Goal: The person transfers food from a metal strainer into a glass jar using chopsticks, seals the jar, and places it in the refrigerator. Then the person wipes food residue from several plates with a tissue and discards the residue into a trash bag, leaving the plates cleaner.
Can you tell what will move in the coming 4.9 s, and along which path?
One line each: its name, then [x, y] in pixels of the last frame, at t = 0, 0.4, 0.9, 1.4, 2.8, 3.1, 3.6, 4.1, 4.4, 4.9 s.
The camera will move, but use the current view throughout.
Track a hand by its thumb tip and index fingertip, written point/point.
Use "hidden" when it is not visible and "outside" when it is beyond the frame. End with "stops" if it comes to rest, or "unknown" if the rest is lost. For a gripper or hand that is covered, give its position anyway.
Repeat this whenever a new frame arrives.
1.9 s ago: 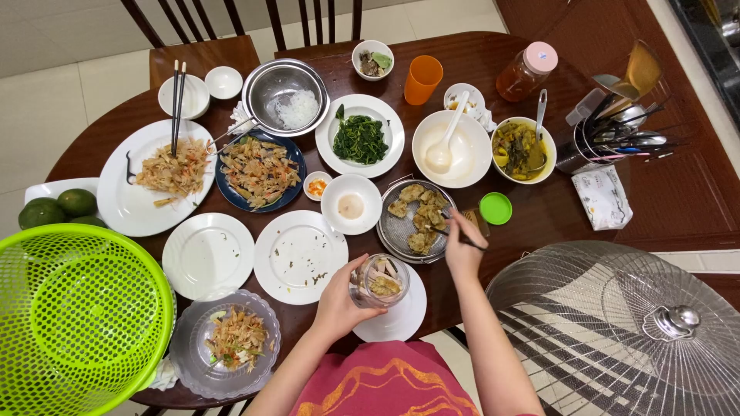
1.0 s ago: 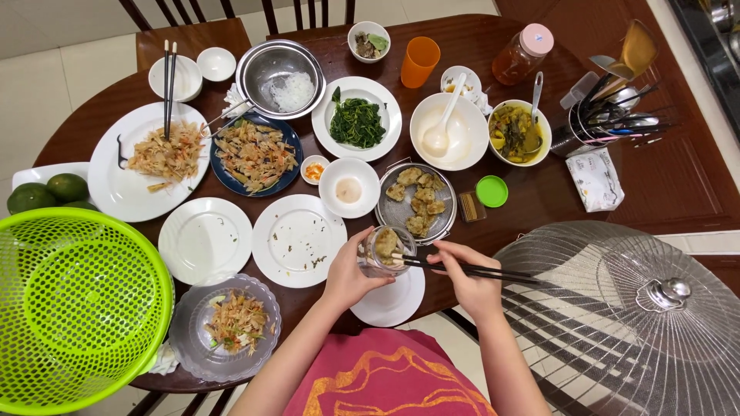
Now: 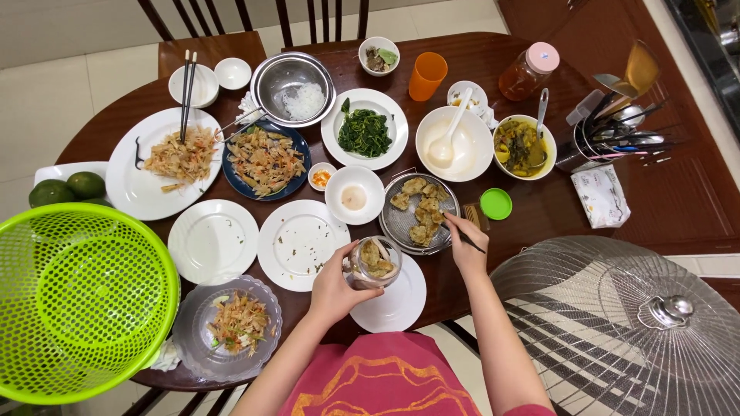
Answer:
glass jar: [373, 262] [370, 258] [380, 265] [382, 269] [387, 276] [384, 272] [374, 269] [374, 269] [371, 265] [371, 262]
pair of long black chopsticks: [461, 233] [488, 244] [463, 258] [468, 257] [452, 257] [485, 250] [460, 249] [475, 238] [478, 261] [463, 294]
golden-brown food piece: [421, 235] [419, 235] [386, 266] [390, 275] hidden hidden hidden hidden hidden hidden
golden-brown food piece: hidden hidden [420, 237] [420, 237] [420, 237] [420, 237] [420, 237] [426, 235] [389, 255] [373, 270]
left hand: [385, 293]/[356, 242] [383, 288]/[354, 238] [390, 299]/[367, 240] [390, 306]/[370, 243] [391, 314]/[380, 248] [387, 310]/[372, 248] [383, 304]/[361, 249] [384, 302]/[361, 247] [383, 297]/[357, 242] [384, 293]/[355, 239]
right hand: [447, 220]/[442, 214] [487, 225]/[484, 215] [455, 237]/[446, 226] [460, 237]/[455, 223] [424, 249]/[416, 241] [478, 229]/[471, 219] [438, 238]/[438, 225] [465, 221]/[462, 216] [469, 238]/[462, 233] [440, 271]/[432, 265]

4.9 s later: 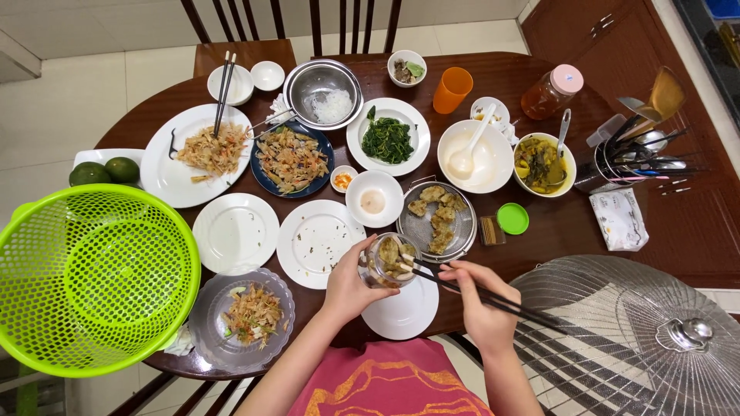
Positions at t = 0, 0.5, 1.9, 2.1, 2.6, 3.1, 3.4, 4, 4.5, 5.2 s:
glass jar: [387, 261] [385, 263] [379, 263] [380, 265] [378, 268] [376, 269] [371, 271] [382, 267] [381, 264] [366, 269]
pair of long black chopsticks: [480, 295] [508, 262] [486, 270] [455, 299] [458, 292] [456, 286] [512, 262] [458, 250] [476, 237] [447, 230]
golden-brown food piece: [438, 244] [438, 244] [400, 253] [386, 260] hidden hidden hidden hidden hidden hidden
golden-brown food piece: hidden hidden hidden hidden [432, 232] [432, 232] [432, 232] [432, 232] [441, 219] [412, 239]
left hand: [398, 293]/[374, 237] [396, 294]/[370, 239] [391, 291]/[362, 239] [390, 294]/[363, 242] [390, 299]/[364, 245] [387, 300]/[364, 246] [381, 299]/[355, 250] [397, 295]/[367, 245] [395, 291]/[364, 241] [379, 296]/[348, 246]
right hand: [459, 270]/[451, 265] [503, 238]/[498, 230] [484, 247]/[480, 235] [428, 273]/[418, 265] [440, 272]/[432, 262] [429, 270]/[423, 262] [503, 238]/[495, 232] [443, 237]/[437, 223] [468, 226]/[467, 212] [435, 215]/[431, 204]

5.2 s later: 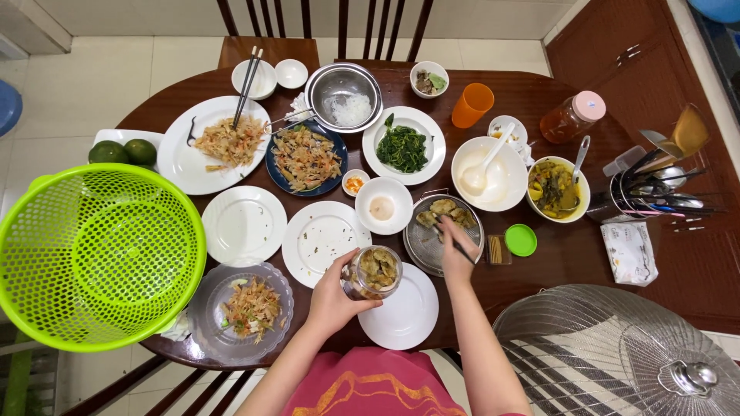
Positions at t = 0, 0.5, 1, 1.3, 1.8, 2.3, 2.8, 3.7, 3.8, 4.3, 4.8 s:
glass jar: [371, 274] [374, 270] [373, 277] [376, 281] [379, 285] [382, 287] [387, 288] [377, 283] [375, 282] [390, 277] [376, 282]
pair of long black chopsticks: [456, 244] [473, 279] [470, 287] [448, 297] [475, 315] [464, 318] [484, 319] [460, 307] [471, 303] [495, 247] [475, 227]
golden-brown food piece: [420, 249] [393, 264] [381, 277] hidden hidden hidden hidden hidden hidden hidden hidden
left hand: [382, 302]/[356, 250] [382, 303]/[358, 246] [381, 311]/[360, 250] [383, 317]/[364, 252] [383, 321]/[370, 258] [385, 324]/[375, 258] [388, 326]/[379, 260] [381, 318]/[368, 258] [381, 315]/[366, 256] [397, 311]/[377, 252] [385, 314]/[361, 259]
right hand: [445, 228]/[442, 216] [474, 259]/[470, 245] [467, 264]/[459, 250] [437, 275]/[429, 263] [462, 290]/[455, 279] [446, 297]/[437, 291] [472, 296]/[463, 289] [443, 286]/[434, 284] [470, 281]/[461, 277] [485, 231]/[494, 224] [470, 214]/[466, 211]

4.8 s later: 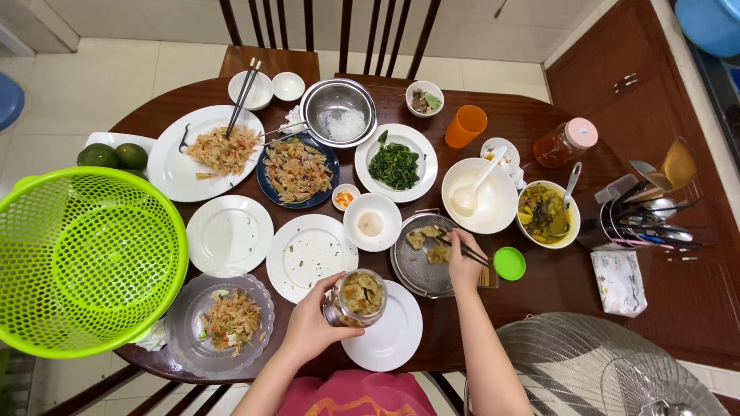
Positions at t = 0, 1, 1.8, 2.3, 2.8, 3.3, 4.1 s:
glass jar: [355, 299] [368, 302] [365, 318] [370, 323] [371, 313] [370, 298] [371, 297]
pair of long black chopsticks: [461, 247] [453, 291] [448, 305] [468, 320] [457, 308] [452, 315] [517, 314]
golden-brown food piece: [438, 253] [377, 309] [363, 330] hidden hidden hidden hidden
left hand: [362, 333]/[342, 275] [366, 343]/[364, 269] [359, 362]/[363, 283] [361, 367]/[367, 288] [367, 357]/[368, 279] [372, 339]/[360, 267] [372, 333]/[362, 266]
right hand: [456, 234]/[453, 230] [446, 267]/[444, 251] [426, 288]/[421, 275] [461, 294]/[454, 276] [454, 281]/[448, 268] [447, 288]/[439, 274] [522, 292]/[514, 291]

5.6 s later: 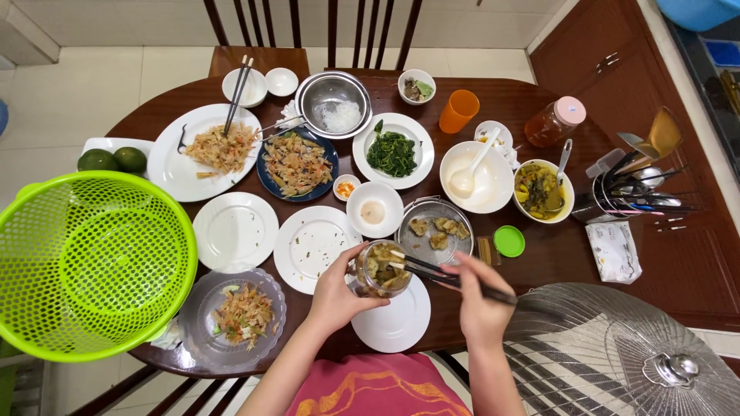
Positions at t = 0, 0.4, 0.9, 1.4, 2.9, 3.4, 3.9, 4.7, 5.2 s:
glass jar: [379, 269] [372, 274] [375, 281] [373, 284] [381, 282] [385, 276] [383, 272] stops
pair of long black chopsticks: [472, 285] [475, 307] [443, 310] [434, 298] [480, 272] [465, 250] [478, 254] [478, 243] [459, 252]
golden-brown food piece: [387, 257] [380, 273] hidden hidden hidden hidden hidden hidden hidden
left hand: [387, 303]/[366, 246] [379, 308]/[359, 247] [379, 316]/[365, 253] [379, 322]/[364, 253] [377, 323]/[374, 253] [376, 313]/[381, 244] stops
right hand: [466, 265]/[458, 253] [463, 283]/[455, 270] [426, 287]/[416, 277] [399, 276]/[387, 271] [449, 256]/[445, 242] [440, 233]/[438, 222] [461, 234]/[460, 222] [460, 226]/[457, 213] [430, 243]/[425, 229]

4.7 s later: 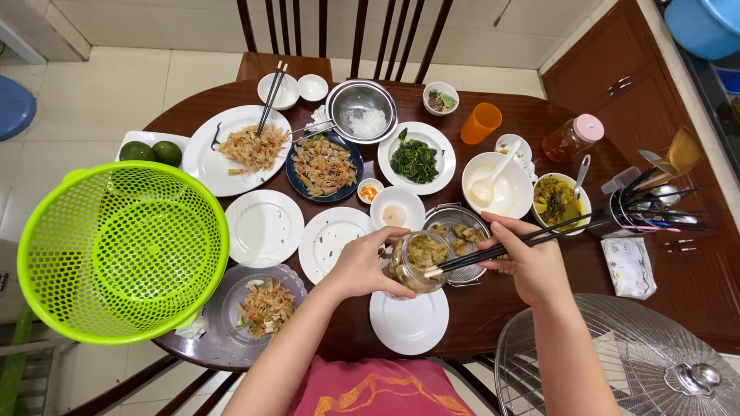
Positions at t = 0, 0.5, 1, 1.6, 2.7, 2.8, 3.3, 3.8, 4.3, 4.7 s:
glass jar: [417, 262] [419, 266] [418, 271] [409, 283] [406, 273] [410, 269] [412, 271] [410, 268] [409, 271] [414, 274]
pair of long black chopsticks: [509, 244] [491, 251] [508, 256] [547, 262] [527, 261] [524, 268] [484, 297] [491, 292] [541, 263] [515, 251]
golden-brown food piece: hidden hidden hidden [472, 231] [472, 225] [462, 238] [429, 253] [422, 259] hidden hidden
left hand: [411, 302]/[407, 233] [413, 304]/[412, 237] [416, 309]/[413, 243] [409, 319]/[399, 259] [409, 304]/[395, 253] [413, 300]/[398, 248] [417, 304]/[403, 248] [414, 301]/[400, 242] [413, 306]/[398, 246] [418, 310]/[403, 250]
right hand: [492, 226]/[488, 215] [463, 241]/[457, 228] [477, 246]/[472, 236] [539, 247]/[539, 240] [533, 245]/[532, 236] [529, 248]/[527, 237] [469, 282]/[463, 271] [484, 272]/[477, 258] [542, 245]/[543, 236] [509, 235]/[508, 228]

